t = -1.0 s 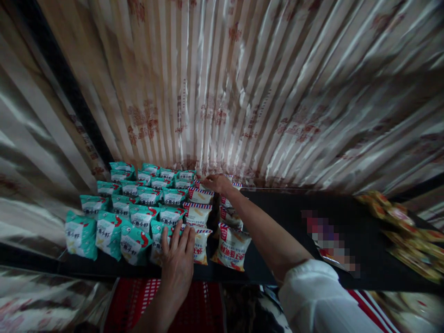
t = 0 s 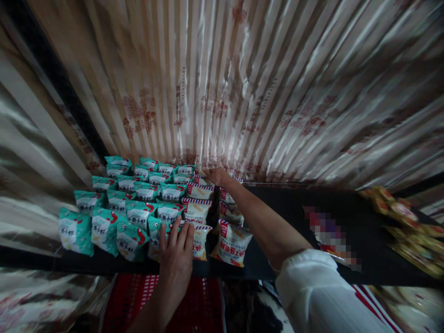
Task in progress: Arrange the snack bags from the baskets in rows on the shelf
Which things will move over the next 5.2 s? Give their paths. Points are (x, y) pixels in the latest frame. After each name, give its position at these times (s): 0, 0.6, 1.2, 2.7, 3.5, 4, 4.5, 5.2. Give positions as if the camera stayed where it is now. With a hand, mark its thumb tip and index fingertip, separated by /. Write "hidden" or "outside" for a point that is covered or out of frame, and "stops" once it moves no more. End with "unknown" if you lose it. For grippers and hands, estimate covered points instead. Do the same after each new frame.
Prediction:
left hand: (190, 241)/(194, 227) (194, 246)/(203, 229) (196, 300)/(203, 275) (197, 299)/(204, 283) (193, 295)/(201, 278) (194, 297)/(200, 278) (197, 303)/(205, 282) outside
right hand: (202, 170)/(206, 176) (282, 219)/(271, 209) (235, 263)/(238, 249) (247, 219)/(243, 209) (252, 197)/(239, 193) (252, 192)/(239, 190) unknown

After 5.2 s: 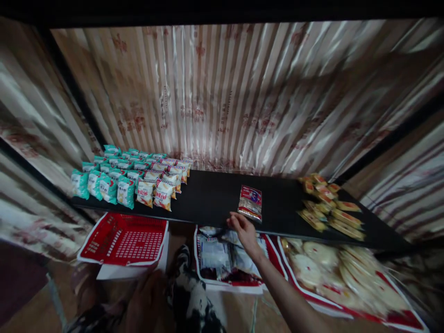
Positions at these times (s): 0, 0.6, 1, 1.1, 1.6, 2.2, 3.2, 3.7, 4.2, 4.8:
white snack bag with striped edges: hidden (220, 266) (230, 275) (235, 285) (326, 320) (268, 266) (213, 181) (205, 169) (198, 166) (198, 166)
left hand: (155, 283)/(160, 270) outside outside outside (301, 327)/(265, 270) (274, 261)/(258, 241) (206, 185)/(202, 181) (204, 180)/(203, 174) (196, 178)/(193, 172) (198, 180)/(196, 174)
right hand: (231, 217)/(228, 215) (230, 266)/(227, 253) (244, 266)/(244, 259) (255, 271)/(256, 266) (320, 320)/(326, 326) (284, 277)/(279, 283) (215, 182)/(216, 185) (208, 171)/(212, 172) (201, 167)/(205, 167) (202, 166)/(205, 167)

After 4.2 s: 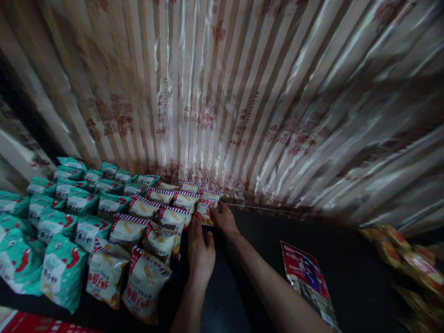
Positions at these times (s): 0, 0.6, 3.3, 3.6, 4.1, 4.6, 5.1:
white snack bag with striped edges: hidden hidden outside outside outside (253, 316) (220, 224)
left hand: (206, 234)/(200, 217) (208, 236)/(204, 221) outside unknown

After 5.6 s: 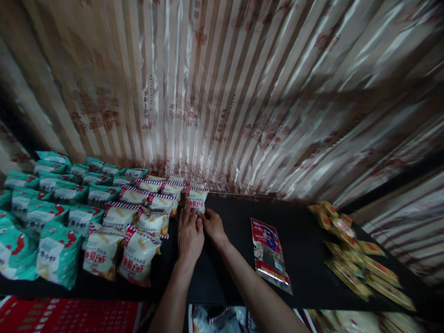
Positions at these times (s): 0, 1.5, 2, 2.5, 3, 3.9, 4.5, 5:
white snack bag with striped edges: hidden hidden outside outside outside outside (218, 256) (196, 218)
left hand: (198, 220)/(198, 209) (225, 275)/(236, 260) outside unknown
right hand: (198, 212)/(198, 213) (230, 258)/(226, 243) outside outside outside outside (221, 269)/(218, 259) (198, 228)/(199, 223)

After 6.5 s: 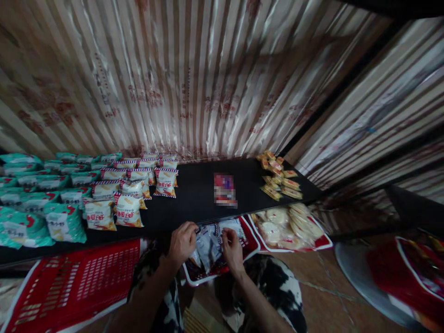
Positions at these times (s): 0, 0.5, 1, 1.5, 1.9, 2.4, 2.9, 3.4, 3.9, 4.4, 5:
white snack bag with striped edges: (207, 248) (207, 248) (211, 245) (224, 243) (214, 231) (196, 229) (174, 238) (170, 201) (163, 191) stops
left hand: (191, 232)/(200, 232) (212, 259)/(221, 259) (217, 255)/(225, 244) (224, 263)/(225, 241) (209, 249)/(204, 234) (190, 239)/(191, 236) (170, 238)/(172, 234) (169, 217)/(173, 197) (162, 224)/(163, 207) (162, 219)/(162, 205) (164, 221)/(168, 209)
right hand: (223, 233)/(225, 230) (235, 229)/(236, 233) (241, 229)/(238, 228) (239, 251)/(242, 253) (228, 246)/(232, 243) (212, 240)/(216, 223) (189, 234)/(178, 216) (177, 213)/(177, 206) (168, 198)/(169, 192) (167, 197)/(167, 192) (183, 213)/(182, 207)

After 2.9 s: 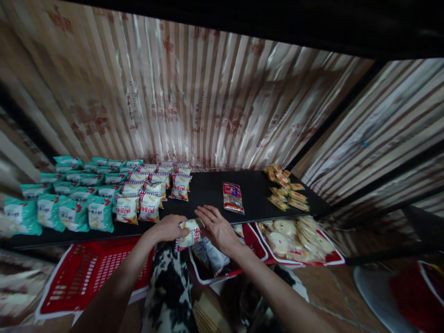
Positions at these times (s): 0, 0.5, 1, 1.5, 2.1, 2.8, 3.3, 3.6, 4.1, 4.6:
white snack bag with striped edges: (189, 234) (186, 202) (179, 194) stops
white snack bag with striped edges: (236, 239) (236, 239) (236, 239) (236, 239) (236, 239) (231, 240) (228, 239) (231, 243) (234, 248) (217, 236)
left hand: (188, 230)/(188, 229) (188, 212)/(191, 197) (178, 222)/(179, 207) (178, 218)/(178, 205) (180, 219)/(184, 209) unknown
right hand: (203, 229)/(194, 213) (192, 212)/(192, 206) (183, 199)/(184, 195) (182, 199)/(182, 195) (197, 213)/(196, 209) (239, 230)/(241, 226) (241, 230)/(236, 227) (243, 239)/(235, 232) (250, 241)/(243, 237) (236, 241)/(235, 243)

